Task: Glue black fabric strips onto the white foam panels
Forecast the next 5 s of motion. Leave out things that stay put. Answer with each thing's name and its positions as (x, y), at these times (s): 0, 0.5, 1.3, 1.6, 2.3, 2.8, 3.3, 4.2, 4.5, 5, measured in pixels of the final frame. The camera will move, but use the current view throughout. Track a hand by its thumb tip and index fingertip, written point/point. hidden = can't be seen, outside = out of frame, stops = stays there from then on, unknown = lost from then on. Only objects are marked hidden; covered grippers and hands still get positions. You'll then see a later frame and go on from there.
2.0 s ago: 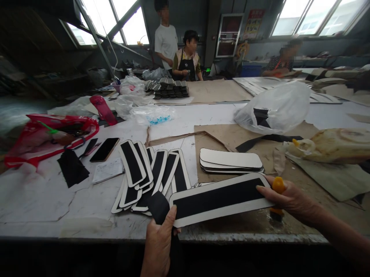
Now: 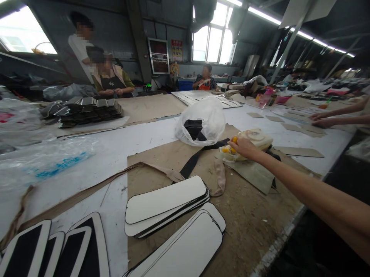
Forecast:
yellow-handled glue brush: (234, 142) (240, 144) outside (199, 271) outside outside outside hidden outside outside
right hand: (227, 141)/(228, 141) (235, 141)/(235, 139) outside (199, 258)/(199, 253) outside outside outside unknown

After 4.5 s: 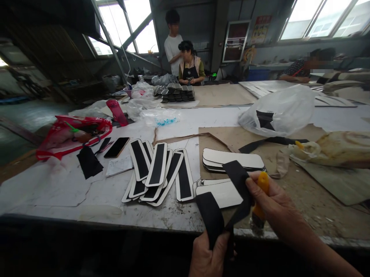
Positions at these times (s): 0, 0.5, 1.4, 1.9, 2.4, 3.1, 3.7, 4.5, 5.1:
yellow-handled glue brush: (261, 202) (232, 196) (213, 186) (213, 188) (261, 182) (257, 180) (275, 184) (288, 209) (293, 215)
white foam panel: (221, 194) (221, 194) (221, 194) (221, 194) (221, 194) (221, 194) (225, 194) (229, 199) (232, 203)
bunch of black fabric strips: (211, 215) (182, 199) (185, 193) (185, 191) (186, 188) (187, 187) (185, 188) (175, 199) (171, 199)
black fabric strip: (241, 192) (230, 212) (219, 196) (221, 197) (227, 192) (226, 191) (226, 191) (229, 197) (230, 202)
left hand: (225, 229)/(230, 244) (198, 200)/(196, 201) (198, 195)/(199, 199) (199, 193)/(199, 198) (199, 192)/(198, 200) (202, 191)/(198, 203) (200, 190)/(195, 201) (191, 198)/(190, 200) (185, 200)/(185, 197)
right hand: (247, 181)/(244, 184) (224, 201)/(232, 209) (211, 188)/(215, 193) (211, 189)/(214, 192) (251, 185)/(257, 191) (250, 183)/(255, 184) (267, 180)/(268, 188) (260, 185)/(270, 197) (265, 194)/(277, 209)

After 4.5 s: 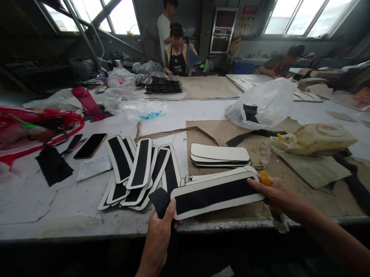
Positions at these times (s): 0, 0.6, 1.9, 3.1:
yellow-handled glue brush: (273, 202) (277, 208) (280, 213) hidden
white foam panel: (217, 195) (219, 199) (222, 204) (228, 198)
bunch of black fabric strips: (160, 202) (155, 203) (165, 203) (169, 198)
black fabric strip: (217, 195) (219, 199) (222, 204) (228, 198)
left hand: (177, 200)/(176, 201) (171, 203)/(171, 199) (180, 204)/(178, 194) (187, 200)/(185, 196)
right hand: (247, 180)/(255, 190) (252, 188)/(262, 201) (258, 190)/(261, 201) unknown

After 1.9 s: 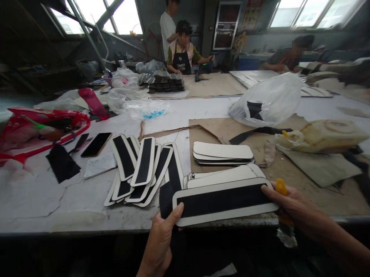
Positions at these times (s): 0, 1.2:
white foam panel: (224, 202) (230, 195)
black fabric strip: (224, 202) (230, 195)
left hand: (182, 201)/(180, 191) (189, 196)/(187, 193)

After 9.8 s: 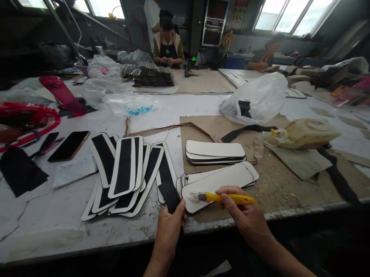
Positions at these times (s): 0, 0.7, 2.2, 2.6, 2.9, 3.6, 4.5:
yellow-handled glue brush: (220, 198) (282, 186) (232, 190) (198, 187) (196, 187) (245, 178) (239, 170)
bunch of black fabric strips: (171, 196) (170, 196) (162, 212) (167, 196) (168, 194) (168, 192) (170, 191)
black fabric strip: hidden hidden (229, 208) (210, 197) (209, 196) (212, 188) (212, 186)
left hand: (186, 198)/(184, 200) (188, 197)/(185, 199) (179, 207)/(178, 206) (183, 196)/(183, 199) (183, 194)/(184, 198) (185, 192)/(181, 199) (190, 191)/(181, 196)
right hand: (225, 196)/(220, 193) (278, 188)/(274, 180) (218, 200)/(229, 206) (195, 188)/(200, 190) (196, 189)/(199, 190) (238, 180)/(244, 183) (236, 172)/(240, 175)

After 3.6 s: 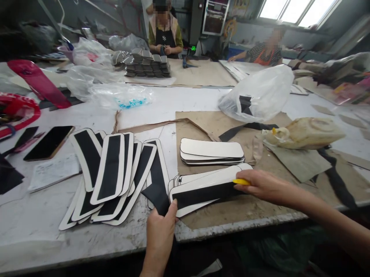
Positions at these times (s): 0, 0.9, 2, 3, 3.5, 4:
yellow-handled glue brush: (243, 182) (236, 172) (255, 166) (285, 211) (281, 212) (278, 213)
white foam panel: (208, 192) (208, 192) (211, 193) (216, 208) (222, 209) (211, 208)
bunch of black fabric strips: (158, 198) (160, 198) (157, 200) (150, 221) (152, 217) (145, 220)
black fabric strip: (207, 194) (207, 191) (210, 192) (217, 210) (222, 209) (212, 209)
left hand: (177, 199)/(173, 205) (182, 198)/(173, 202) (179, 202)/(171, 213) (173, 219)/(167, 216) (169, 219)/(172, 216) (169, 216)/(162, 209)
right hand: (236, 185)/(241, 188) (233, 174)/(237, 177) (245, 166)/(248, 174) (261, 191)/(262, 197) unknown

